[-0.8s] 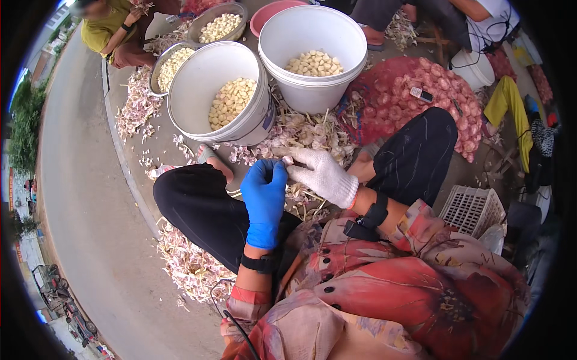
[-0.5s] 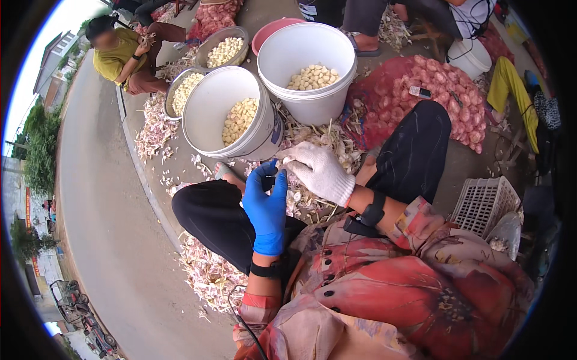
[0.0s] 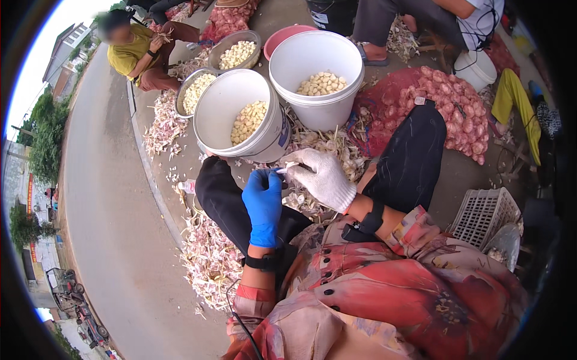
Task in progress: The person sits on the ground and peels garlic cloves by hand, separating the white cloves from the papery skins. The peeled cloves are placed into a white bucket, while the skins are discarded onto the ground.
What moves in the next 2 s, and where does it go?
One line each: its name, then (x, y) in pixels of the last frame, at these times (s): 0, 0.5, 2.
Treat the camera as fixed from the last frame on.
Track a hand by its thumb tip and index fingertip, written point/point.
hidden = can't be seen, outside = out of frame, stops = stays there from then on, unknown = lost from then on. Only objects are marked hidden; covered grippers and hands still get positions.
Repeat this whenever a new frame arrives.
left hand: (273, 172)/(276, 175) (296, 170)/(290, 162) (294, 172)/(296, 170)

